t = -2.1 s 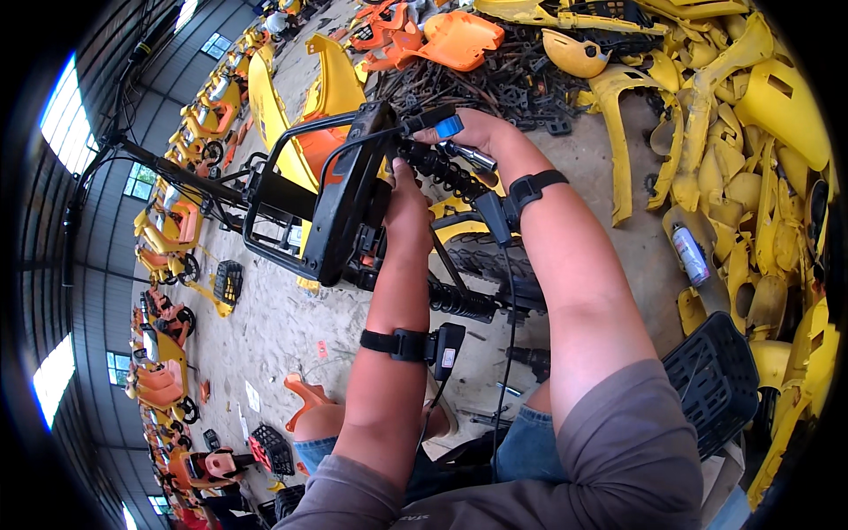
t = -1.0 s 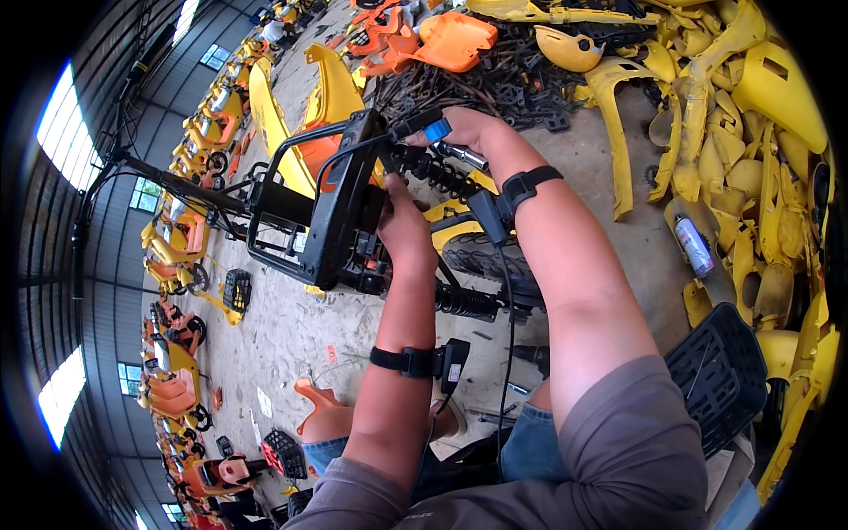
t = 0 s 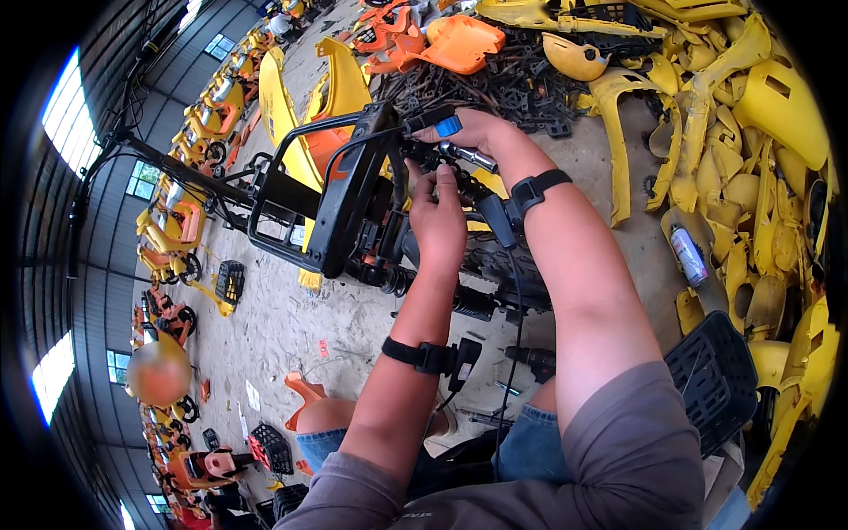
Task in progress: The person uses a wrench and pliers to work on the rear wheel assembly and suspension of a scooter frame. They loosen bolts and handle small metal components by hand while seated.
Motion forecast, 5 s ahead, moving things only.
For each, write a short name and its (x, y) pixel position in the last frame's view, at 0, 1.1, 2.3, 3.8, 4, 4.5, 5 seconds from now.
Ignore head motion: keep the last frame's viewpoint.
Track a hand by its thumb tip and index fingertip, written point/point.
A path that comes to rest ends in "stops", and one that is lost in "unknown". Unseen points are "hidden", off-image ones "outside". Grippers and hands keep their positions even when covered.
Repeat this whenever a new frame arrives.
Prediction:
red-handled ratchet wrench: (476, 159) (478, 284) (513, 381) (498, 396) stops
small metal nut: hidden hidden hidden (479, 340) (460, 336) (412, 348) (270, 374)
left hand: (441, 164)/(450, 167) (472, 334)/(473, 337) (471, 353)/(479, 358) (450, 303)/(449, 302) (452, 305)/(452, 303) (403, 320)/(405, 316) (246, 380)/(255, 343)
right hand: (415, 139)/(419, 136) (500, 194)/(520, 193) (521, 338)/(525, 344) (480, 335)/(485, 339) (461, 333)/(468, 331) (359, 325)/(365, 308) (269, 385)/(261, 358)

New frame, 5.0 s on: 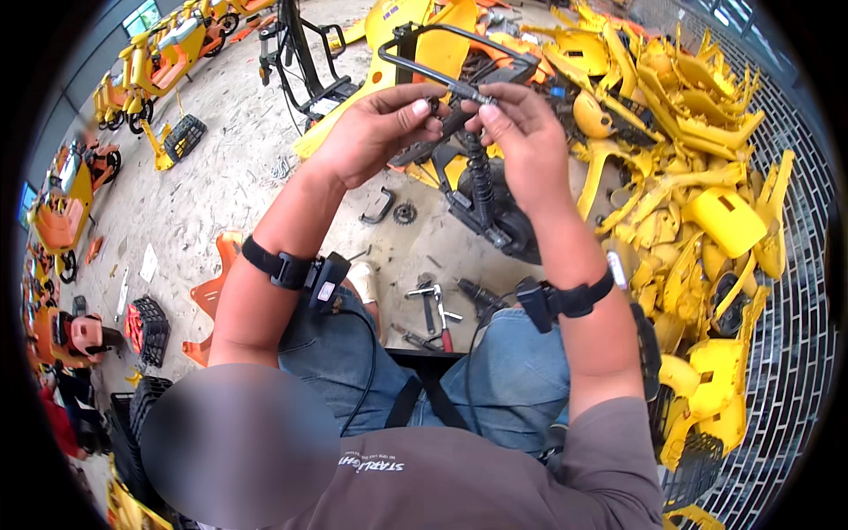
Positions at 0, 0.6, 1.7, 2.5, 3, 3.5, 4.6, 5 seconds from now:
dark metal bolt: (436, 107) (474, 122) (467, 141) (458, 137) (450, 135) stops
small metal nut: (488, 102) (498, 128) (485, 148) (476, 140) (462, 140) (461, 145) stops
left hand: (422, 101)/(440, 89) (455, 123)/(465, 107) (458, 144)/(459, 131) (446, 143)/(447, 129) (440, 131)/(440, 124) (444, 130)/(440, 127) (441, 144)/(444, 131) (445, 144)/(448, 133)
right hand: (488, 106)/(484, 91) (494, 134)/(491, 119) (494, 124)/(479, 163) (481, 125)/(474, 149) (463, 133)/(459, 142) (469, 127)/(458, 147) (469, 131)/(451, 162) (475, 133)/(458, 162)

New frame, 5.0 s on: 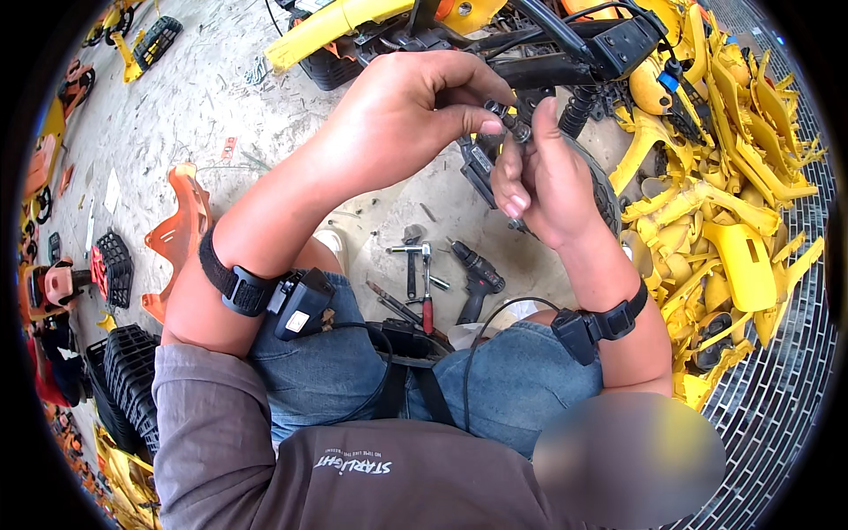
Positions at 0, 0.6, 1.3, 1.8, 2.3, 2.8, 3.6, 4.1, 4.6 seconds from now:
red-handled ratchet wrench: (427, 286) (427, 286) (427, 286) (427, 286) (427, 286) (429, 271) (430, 266) (434, 257) (431, 255)
dark metal bolt: (506, 118) (515, 122) (496, 133) hidden hidden hidden (376, 116) (406, 143) hidden
left hand: (492, 123)/(501, 99) (474, 109)/(495, 95) (447, 100)/(461, 76) unknown
right hand: (550, 114)/(504, 152) (543, 106)/(539, 174) (540, 94)/(479, 105) (487, 107)/(483, 168) (433, 124)/(411, 135) (404, 290)/(425, 296) (431, 284)/(434, 280) (434, 272)/(435, 268) (431, 270)/(432, 265)

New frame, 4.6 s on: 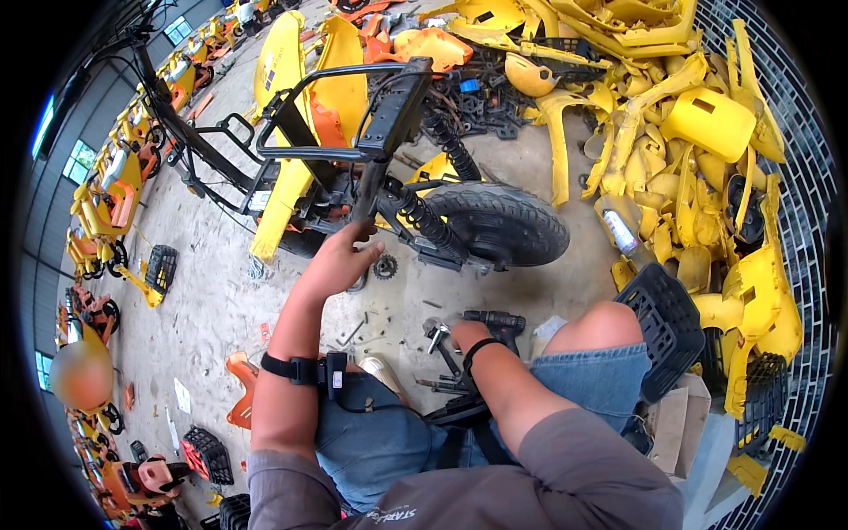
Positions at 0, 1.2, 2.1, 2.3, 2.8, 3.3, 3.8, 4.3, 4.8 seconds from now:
red-handled ratchet wrench: (453, 334) (458, 328) (430, 301) (425, 282) (396, 265) (395, 257) (413, 236) (433, 237) (468, 254)
black coil shock absorber: (429, 224) (429, 229) (430, 223) (430, 223) (430, 223) (437, 222) (446, 215) (457, 216) (484, 233)
left hand: (382, 247)/(374, 225) (417, 189)/(425, 199) (397, 207)/(394, 208) (358, 184)/(361, 198) (308, 175)/(316, 131) (319, 181)/(328, 139) stops
right hand: (460, 345)/(461, 341) (474, 342)/(474, 339) (423, 308)/(424, 309) (406, 279)/(406, 281) (382, 255)/(383, 256) (384, 243)/(383, 245) (402, 215)/(397, 226) (426, 219)/(420, 223) (483, 234)/(473, 236)

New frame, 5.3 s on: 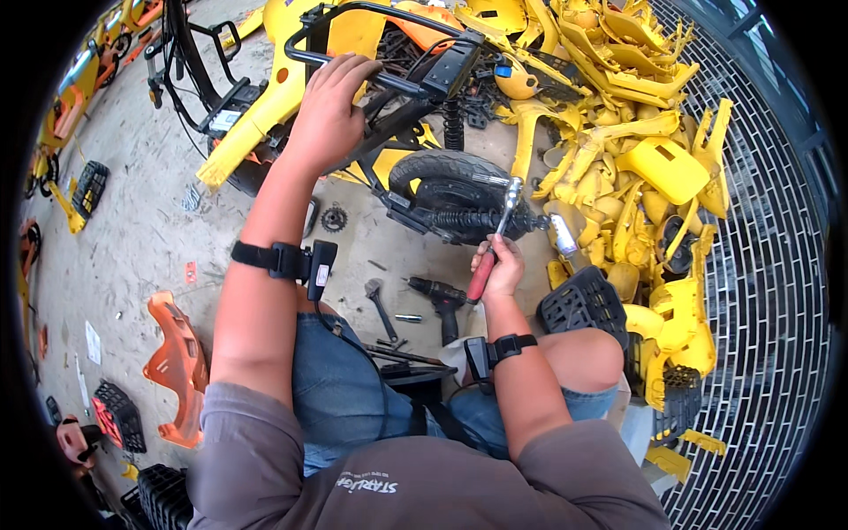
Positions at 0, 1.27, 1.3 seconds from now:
red-handled ratchet wrench: (497, 238) (525, 243) (526, 243)
right hand: (500, 233)/(491, 238) (526, 228)/(516, 240) (526, 229)/(516, 240)

